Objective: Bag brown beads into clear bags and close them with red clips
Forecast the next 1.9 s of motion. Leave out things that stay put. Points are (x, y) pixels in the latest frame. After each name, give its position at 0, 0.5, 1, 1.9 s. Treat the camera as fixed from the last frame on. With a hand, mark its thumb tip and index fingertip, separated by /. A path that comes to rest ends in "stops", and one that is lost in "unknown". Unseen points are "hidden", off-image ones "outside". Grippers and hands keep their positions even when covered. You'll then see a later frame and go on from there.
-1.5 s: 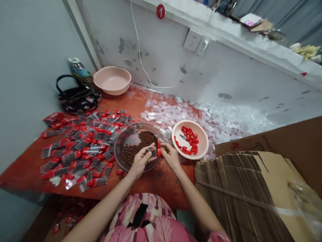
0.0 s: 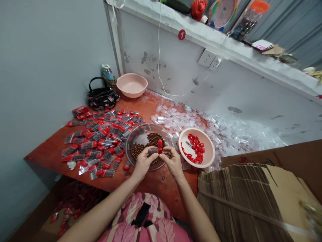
clear bag of brown beads: (154, 153) (154, 155) (153, 156) (150, 161)
red plastic clip: (160, 147) (158, 150) (156, 150) (156, 160)
left hand: (157, 154)/(157, 149) (154, 155)/(156, 148) (155, 159)/(157, 154) (154, 163)/(156, 164)
right hand: (161, 155)/(163, 150) (161, 155)/(160, 151) (161, 156)/(158, 149) (155, 165)/(147, 151)

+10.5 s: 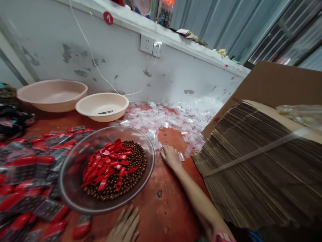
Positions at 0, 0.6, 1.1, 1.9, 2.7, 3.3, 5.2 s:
stack of small clear bags: hidden (170, 167) (162, 186) (157, 186) (161, 188) (159, 189) (162, 213)
left hand: (132, 228)/(142, 217) (165, 186)/(161, 172) (166, 187)/(164, 182) (167, 189)/(161, 182) (161, 189)/(163, 177) (165, 191)/(161, 176) (154, 198)/(157, 180)
right hand: (162, 153)/(162, 148) (173, 162)/(172, 155) (172, 187)/(166, 173) (177, 167)/(176, 156) (167, 185)/(163, 177) (169, 186)/(167, 186) outside/(163, 188)

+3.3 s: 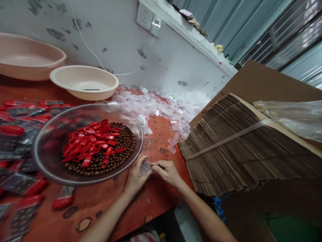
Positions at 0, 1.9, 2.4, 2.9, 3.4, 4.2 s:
stack of small clear bags: (145, 167) (146, 186) (145, 176) (148, 180) stops
left hand: (151, 169)/(148, 157) (140, 173)/(144, 160) (139, 170)/(143, 163) (135, 166)/(144, 168) (154, 192)/(147, 164) (147, 190)/(145, 167)
right hand: (155, 165)/(153, 165) (143, 210)/(149, 166) (141, 185)/(143, 165) (146, 186)/(150, 176) (152, 190)/(149, 164) (144, 199)/(148, 166)

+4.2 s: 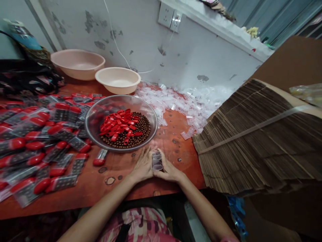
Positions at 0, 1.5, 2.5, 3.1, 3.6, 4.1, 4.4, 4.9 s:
clear bowl of brown beads: (121, 122) (120, 124) (119, 124) (118, 128) stops
stack of small clear bags: (157, 161) hidden (107, 126) (113, 128) (108, 128) (102, 129) (101, 125) (103, 128)
left hand: (157, 170)/(157, 150) (105, 140)/(98, 140) (105, 141)/(99, 141) (96, 142)/(90, 140) (96, 139)/(90, 138) (95, 143)/(90, 141) (90, 143)/(81, 138) (98, 131)/(98, 133)
right hand: (154, 175)/(159, 149) (137, 118)/(137, 119) (102, 139)/(100, 122) (114, 135)/(105, 122) (112, 145)/(107, 144) (99, 139)/(96, 123) (97, 135)/(96, 118) (98, 140)/(97, 125)

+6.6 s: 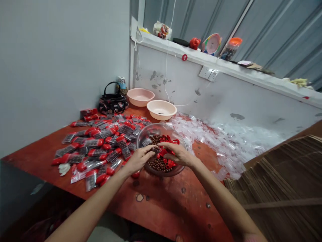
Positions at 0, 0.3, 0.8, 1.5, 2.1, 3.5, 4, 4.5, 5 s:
clear bag of brown beads: (155, 149) (157, 151) (160, 152) (155, 166) (148, 167) hidden hidden hidden hidden
red plastic clip: (163, 151) (164, 152) (167, 147) (158, 164) (154, 163) hidden hidden hidden hidden
clear bag of brown beads: hidden hidden hidden hidden hidden (152, 149) (161, 161) (159, 157) (156, 152)
left hand: (154, 152)/(160, 146) (157, 152)/(162, 150) (159, 154)/(163, 149) (153, 169)/(160, 167) (149, 168)/(152, 160) (119, 135)/(117, 131) (123, 139)/(122, 134) (143, 154)/(143, 143) (146, 153)/(145, 140)
right hand: (166, 156)/(159, 144) (166, 156)/(158, 150) (168, 150)/(166, 142) (159, 170)/(157, 166) (169, 165)/(164, 159) (150, 153)/(151, 147) (164, 161)/(163, 157) (161, 156)/(161, 158) (158, 157)/(154, 148)

